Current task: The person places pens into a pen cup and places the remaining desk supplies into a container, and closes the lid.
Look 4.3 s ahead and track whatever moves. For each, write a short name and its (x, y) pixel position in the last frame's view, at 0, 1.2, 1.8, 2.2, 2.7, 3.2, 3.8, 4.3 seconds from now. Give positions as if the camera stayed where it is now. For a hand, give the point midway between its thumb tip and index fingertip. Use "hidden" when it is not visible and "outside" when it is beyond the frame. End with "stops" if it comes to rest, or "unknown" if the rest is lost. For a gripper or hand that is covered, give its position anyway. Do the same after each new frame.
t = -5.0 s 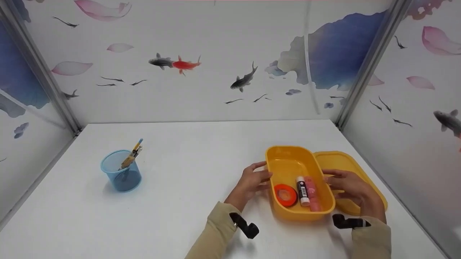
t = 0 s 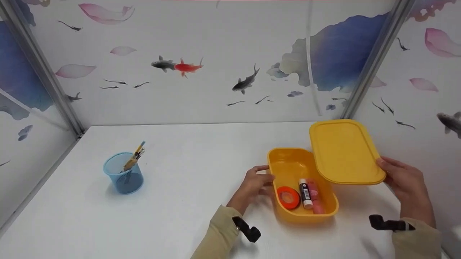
yellow container lid: hidden (301, 151) (300, 156) (303, 163) (302, 173) (301, 178) (302, 180) (302, 182)
left hand: (275, 171) (275, 155) (276, 159) (278, 164) (278, 169) (279, 175) stops

